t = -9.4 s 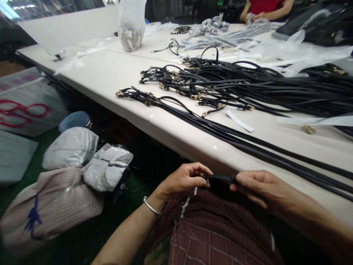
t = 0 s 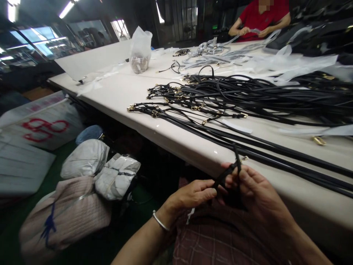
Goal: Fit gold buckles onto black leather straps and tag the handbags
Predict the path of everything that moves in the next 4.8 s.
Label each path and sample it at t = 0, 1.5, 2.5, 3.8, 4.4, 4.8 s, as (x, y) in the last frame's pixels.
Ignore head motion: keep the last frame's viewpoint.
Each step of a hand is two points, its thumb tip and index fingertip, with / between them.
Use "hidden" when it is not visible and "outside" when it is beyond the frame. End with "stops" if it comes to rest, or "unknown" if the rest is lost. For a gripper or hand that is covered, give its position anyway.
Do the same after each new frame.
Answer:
black leather strap with gold buckle: (225, 175) (200, 165) (225, 186) (228, 178) (243, 184) (268, 205)
left hand: (217, 189)/(226, 190) (197, 171)/(192, 168) (222, 174)/(231, 190) (219, 169)/(217, 169) (245, 192)/(246, 182) (259, 217)/(266, 219)
right hand: (238, 171)/(230, 172) (228, 195)/(225, 203) (234, 181)/(235, 191) (239, 188)/(238, 200) (236, 171)/(224, 169) (295, 173)/(262, 168)

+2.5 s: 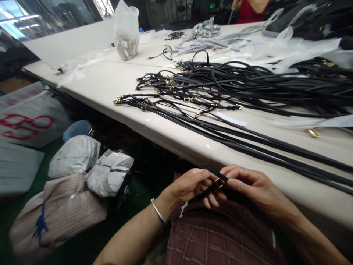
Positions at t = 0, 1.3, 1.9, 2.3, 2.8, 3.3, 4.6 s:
black leather strap with gold buckle: (216, 184) (220, 175) (235, 181) (259, 202) (252, 196) (249, 195) (245, 194)
left hand: (214, 172)/(222, 186) (211, 167)/(209, 166) (236, 190)/(238, 179) (250, 214)/(256, 215) (252, 208)/(248, 204) (244, 197)/(242, 202) (241, 198)/(240, 194)
right hand: (226, 180)/(226, 189) (230, 185)/(230, 196) (229, 168)/(217, 165) (288, 170)/(255, 164) (265, 194)/(251, 188) (268, 194)/(250, 189) (255, 194)/(251, 196)

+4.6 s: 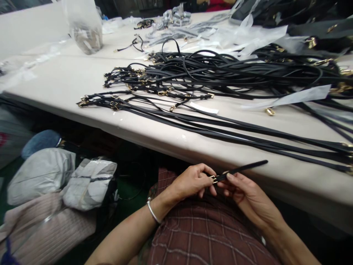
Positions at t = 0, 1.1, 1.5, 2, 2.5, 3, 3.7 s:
black leather strap with gold buckle: (220, 177) (204, 180) (201, 172) (203, 177) (197, 179) (192, 178) (198, 183)
left hand: (216, 181)/(216, 178) (225, 182)/(216, 175) (215, 181)/(212, 175) (207, 183)/(205, 173) (208, 188)/(207, 178) (204, 186)/(200, 178) (189, 178)/(183, 176)
right hand: (226, 175)/(225, 177) (213, 169)/(205, 165) (210, 167)/(204, 157) (208, 166)/(221, 179) (200, 180)/(214, 191) (196, 174)/(213, 183) (196, 196)/(199, 182)

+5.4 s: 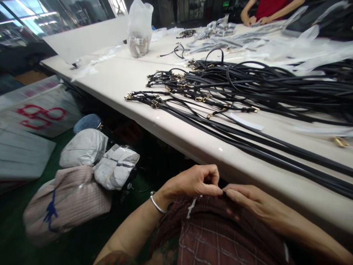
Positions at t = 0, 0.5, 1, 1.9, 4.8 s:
black leather strap with gold buckle: (223, 191) (218, 183) (220, 187) (222, 191) (208, 127)
left hand: (223, 193)/(216, 186) (211, 188)/(212, 181) (227, 205)/(225, 184) (226, 194)/(225, 190) (219, 111)/(214, 113)
right hand: (226, 193)/(232, 212) (232, 181)/(237, 199) (225, 186)/(234, 200) (227, 188)/(236, 205) (303, 133)/(296, 128)

